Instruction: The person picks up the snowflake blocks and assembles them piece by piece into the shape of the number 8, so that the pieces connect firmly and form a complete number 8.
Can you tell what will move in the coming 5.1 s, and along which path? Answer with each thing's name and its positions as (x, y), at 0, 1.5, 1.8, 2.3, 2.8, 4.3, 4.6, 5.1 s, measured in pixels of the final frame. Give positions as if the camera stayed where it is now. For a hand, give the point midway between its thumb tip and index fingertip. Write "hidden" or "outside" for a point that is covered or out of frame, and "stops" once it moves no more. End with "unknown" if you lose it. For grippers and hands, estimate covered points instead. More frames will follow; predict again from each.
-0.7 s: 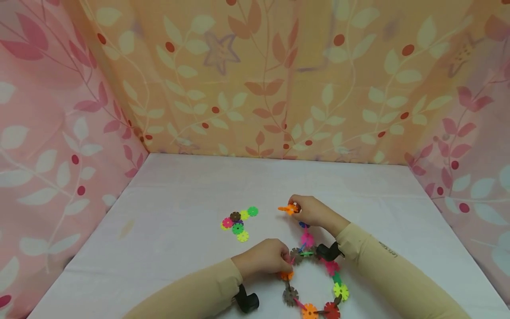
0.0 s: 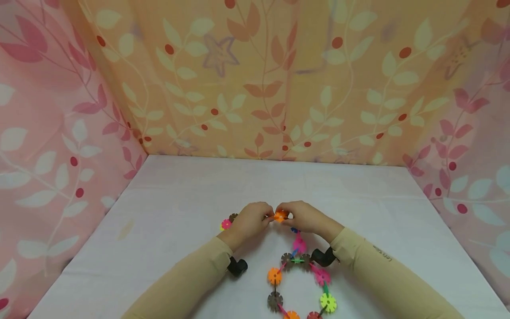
orange snowflake block: (272, 218) (266, 209) (271, 212) (271, 212) (272, 213) (285, 212) stops
green snowflake block: hidden hidden hidden hidden hidden hidden (239, 229) (256, 218)
left hand: (271, 222) (264, 214) (266, 214) (268, 214) (267, 216) (247, 229) (235, 232) (254, 224)
right hand: (278, 221) (278, 217) (277, 218) (277, 218) (279, 215) (291, 216) (296, 218) (289, 218)

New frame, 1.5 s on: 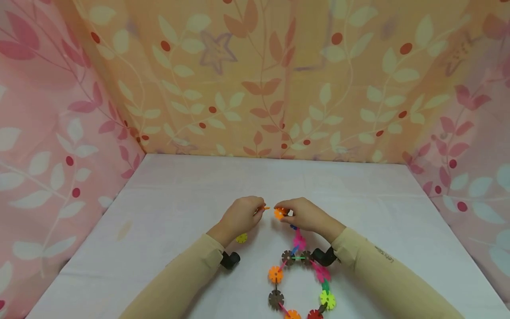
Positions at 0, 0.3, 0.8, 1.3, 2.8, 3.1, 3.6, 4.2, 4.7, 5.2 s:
orange snowflake block: (265, 208) (270, 211) (270, 211) (271, 212) (284, 211) (289, 212) (287, 214) (284, 215) stops
green snowflake block: hidden hidden hidden hidden hidden (238, 229) (255, 217) (274, 214) stops
left hand: (263, 213) (265, 213) (266, 213) (266, 216) (245, 228) (234, 231) (253, 223) (273, 214) stops
right hand: (277, 216) (276, 217) (276, 217) (278, 215) (290, 215) (295, 217) (288, 217) (284, 217) (283, 217) (280, 217)

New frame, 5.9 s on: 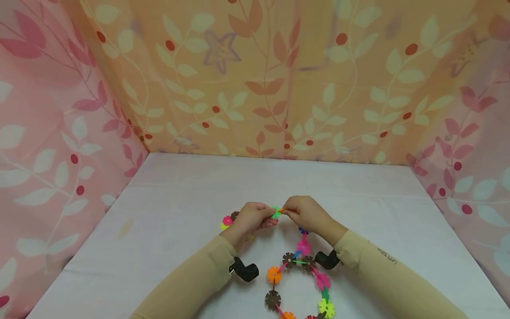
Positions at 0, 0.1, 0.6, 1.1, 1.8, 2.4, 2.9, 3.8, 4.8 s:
orange snowflake block: (283, 211) (283, 212) (292, 213) (292, 217) (289, 216) (288, 216) (286, 217) (289, 213) (290, 209)
yellow snowflake block: (248, 236) (248, 236) (248, 236) (242, 237) (267, 217) (269, 215) (268, 215) (257, 204) (272, 210)
left hand: (275, 213) (273, 214) (248, 239) (241, 241) (264, 219) (269, 218) (270, 216) (261, 210) (270, 215)

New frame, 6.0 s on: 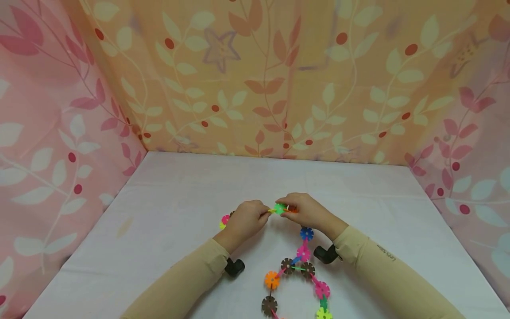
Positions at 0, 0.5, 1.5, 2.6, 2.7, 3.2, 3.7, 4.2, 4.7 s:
green snowflake block: (279, 208) (277, 210) (277, 213) (278, 213) (278, 213) (287, 209) (294, 208) (292, 211) (291, 213)
yellow snowflake block: (272, 211) (271, 211) (269, 213) (269, 215) (269, 214) (279, 211) (287, 211) (284, 214) (285, 215)
brown snowflake block: hidden hidden hidden hidden hidden hidden (235, 214) (236, 215) (266, 213)
left hand: (269, 215) (267, 217) (268, 217) (266, 219) (265, 219) (246, 218) (230, 225) (234, 220) (264, 215)

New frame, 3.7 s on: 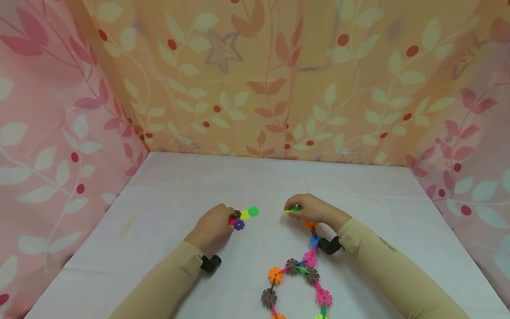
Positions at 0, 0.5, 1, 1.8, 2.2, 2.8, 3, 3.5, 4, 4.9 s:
brown snowflake block: (237, 214) (237, 215) (268, 214) (276, 215) (276, 214) (276, 217) (273, 216) (272, 219) (278, 211) (281, 213)
purple snowflake block: (239, 224) (239, 224) (239, 224) (239, 224) (239, 224) (239, 224) (239, 224) (239, 224) (239, 224) (263, 215)
left hand: (231, 225) (235, 220) (265, 215) (275, 218) (276, 218) (276, 220) (274, 221) (271, 217) (239, 217) (261, 219)

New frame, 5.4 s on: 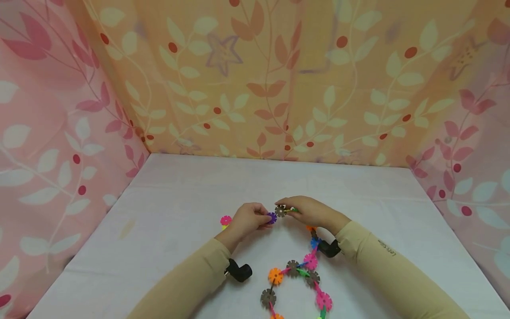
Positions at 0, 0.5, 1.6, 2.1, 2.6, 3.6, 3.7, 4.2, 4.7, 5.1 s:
yellow snowflake block: (288, 211) (289, 207) (289, 206) (288, 206) (288, 210) (280, 214) (279, 215) (278, 216) (288, 213) (292, 212)
brown snowflake block: (280, 211) (281, 206) (283, 206) (282, 206) (280, 206) (273, 217) (272, 217) (271, 218) (281, 211) (286, 211)
purple snowflake block: (272, 218) (272, 210) (276, 207) (276, 207) (273, 207) hidden hidden hidden (277, 215) (280, 214)
right hand: (280, 210) (280, 209) (281, 210) (280, 211) (285, 211) (299, 228) (299, 229) (294, 227) (280, 213) (288, 208)

